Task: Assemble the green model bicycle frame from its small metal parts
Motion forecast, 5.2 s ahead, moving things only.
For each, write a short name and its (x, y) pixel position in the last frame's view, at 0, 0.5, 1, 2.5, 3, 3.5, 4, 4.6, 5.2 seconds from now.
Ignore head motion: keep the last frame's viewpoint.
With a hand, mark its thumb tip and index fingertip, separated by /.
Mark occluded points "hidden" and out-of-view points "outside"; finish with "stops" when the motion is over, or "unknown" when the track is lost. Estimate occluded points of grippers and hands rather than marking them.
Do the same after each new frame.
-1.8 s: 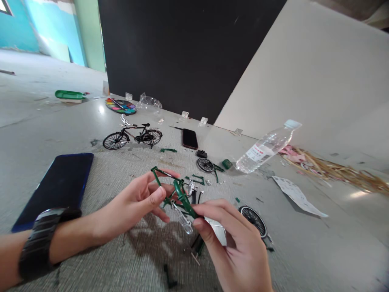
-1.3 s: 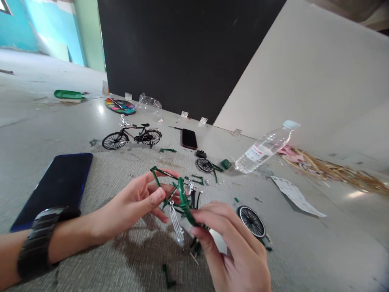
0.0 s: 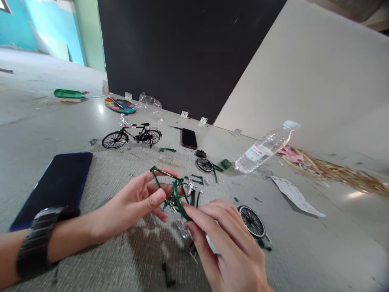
curved green mudguard: (178, 200) (178, 201) (177, 200) (173, 205) (175, 202) (180, 205) (179, 206) stops
left hand: (170, 191)/(177, 176) (171, 191)/(179, 176) (171, 189)/(178, 178) (173, 193)/(185, 186) (172, 196)/(184, 183) (170, 195)/(174, 176) (174, 200)/(174, 177) (173, 197)/(176, 175) (174, 197)/(178, 176)
right hand: (197, 220)/(185, 209) (195, 220)/(181, 210) (196, 218)/(182, 211) (198, 213)/(179, 216) (200, 219)/(182, 215) (194, 222)/(181, 212) (190, 223)/(178, 213) (186, 219)/(184, 223) (185, 218)/(182, 226)

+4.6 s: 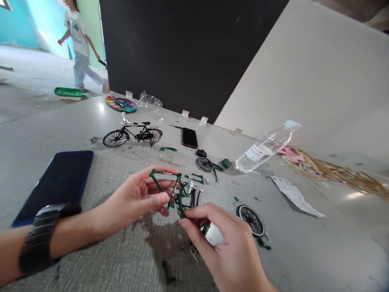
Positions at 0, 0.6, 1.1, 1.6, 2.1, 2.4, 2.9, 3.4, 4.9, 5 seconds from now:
curved green mudguard: (181, 205) (178, 207) (180, 204) (179, 205) (176, 209) (172, 212) (170, 212) (170, 211) (175, 216) (176, 216)
silver model luggage rack: hidden hidden hidden hidden (173, 215) (151, 247) (151, 247) (145, 268) (176, 209) (176, 206)
left hand: (174, 195)/(177, 174) (175, 195)/(179, 175) (175, 192)/(175, 173) (174, 191)/(177, 172) (177, 192)/(180, 175) (177, 207)/(175, 179) (176, 201)/(174, 176) (175, 182)/(175, 176) stops
right hand: (186, 218)/(184, 222) (186, 216)/(183, 224) (188, 216)/(183, 220) (189, 216)/(184, 221) (182, 220)/(181, 229) (176, 223)/(175, 228) (159, 249)/(165, 235) (152, 253)/(150, 257) (194, 215)/(181, 209) (194, 214)/(181, 208)

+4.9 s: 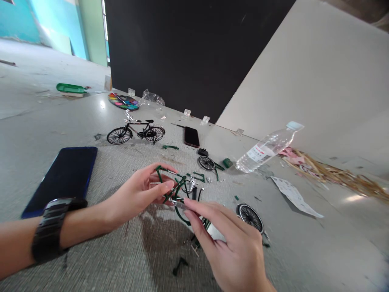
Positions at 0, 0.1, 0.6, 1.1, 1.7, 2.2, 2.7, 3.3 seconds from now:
curved green mudguard: (178, 213) (178, 212) (184, 201) (185, 203) (183, 206) (189, 209) (189, 205) (189, 204)
silver model luggage rack: (181, 204) (181, 202) (180, 207) (180, 207) (176, 206) (177, 207) (175, 204) (177, 216)
left hand: (178, 181)/(177, 174) (178, 182)/(177, 174) (178, 185)/(177, 173) (176, 184)/(176, 173) (176, 185)/(175, 173) (175, 195)/(170, 176) (174, 193)/(173, 169) (177, 205)/(181, 181)
right hand: (196, 212)/(185, 205) (197, 211)/(185, 205) (192, 219)/(183, 210) (188, 220)/(182, 211) (189, 221)/(179, 217) (188, 220)/(176, 216) (189, 220)/(177, 209) (189, 207)/(190, 188)

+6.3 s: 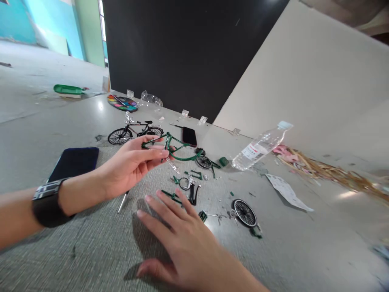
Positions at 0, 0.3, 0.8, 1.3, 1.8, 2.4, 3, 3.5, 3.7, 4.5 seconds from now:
green model bicycle frame: (163, 145) (157, 144) (147, 140) (158, 156) (160, 167) stops
curved green mudguard: (184, 159) (178, 157) (167, 148) (178, 172) (177, 185) stops
silver model luggage rack: (174, 166) (168, 163) (161, 155) (169, 177) (168, 189) stops
small black screwdriver: (124, 200) (133, 184) (166, 180) (156, 202) stops
left hand: (166, 150)/(161, 139) (162, 149)/(156, 139) (159, 144)/(147, 134) (169, 165)/(156, 151) (169, 175)/(157, 162) stops
right hand: (139, 278)/(138, 215) (110, 265)/(119, 203) (161, 218)/(157, 197) (201, 189)/(191, 180) (201, 189)/(192, 183) (208, 188)/(198, 187) (205, 184)/(199, 174) (186, 200)/(184, 182) (187, 200)/(183, 182) (203, 182)/(195, 171)

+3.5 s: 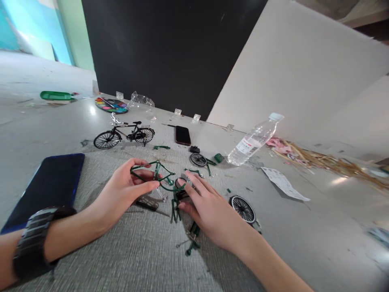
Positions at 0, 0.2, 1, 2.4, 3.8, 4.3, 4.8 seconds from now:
green model bicycle frame: (153, 171) (152, 170) (152, 171) (152, 170) (152, 172) (152, 173) (148, 164)
silver model luggage rack: (160, 193) (160, 193) (161, 194) (160, 194) (160, 197) (160, 198) (152, 189)
left hand: (160, 179)/(149, 166) (160, 179)/(149, 165) (161, 180)/(150, 166) (160, 180)/(149, 166) (160, 186)/(150, 166) (161, 187)/(151, 166) (153, 171)/(146, 160)
right hand: (181, 201)/(178, 182) (181, 201)/(177, 183) (197, 181)/(189, 170) (203, 180)/(202, 183) (201, 175)/(200, 176) (201, 177)/(199, 177) (201, 181)/(197, 178)

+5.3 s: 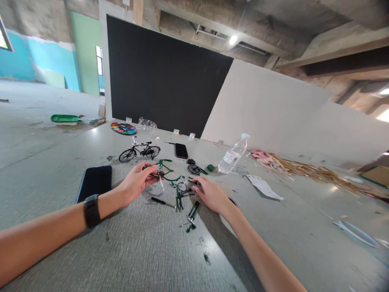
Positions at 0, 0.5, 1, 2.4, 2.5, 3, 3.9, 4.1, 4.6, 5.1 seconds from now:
green model bicycle frame: (159, 168) (157, 169) (155, 173) (153, 168) (143, 149) (139, 149) (154, 174) stops
curved green mudguard: (172, 180) (171, 182) (168, 183) (167, 177) (160, 155) (155, 156) (168, 184) stops
silver model luggage rack: (162, 184) (162, 187) (161, 188) (159, 184) (152, 161) (148, 161) (161, 189) stops
left hand: (158, 165)/(155, 166) (161, 176)/(156, 167) (162, 177)/(153, 170) (158, 170)/(151, 164) (150, 153)/(143, 148) (145, 151)/(139, 147) (160, 178)/(153, 170) stops
right hand: (195, 186)/(192, 183) (196, 187)/(191, 182) (188, 187)/(181, 186) (202, 182)/(193, 179) (214, 175)/(205, 172) (204, 181)/(196, 178) (222, 184)/(219, 183) (218, 192)/(221, 193) (199, 190)/(200, 194) (207, 184)/(204, 187)

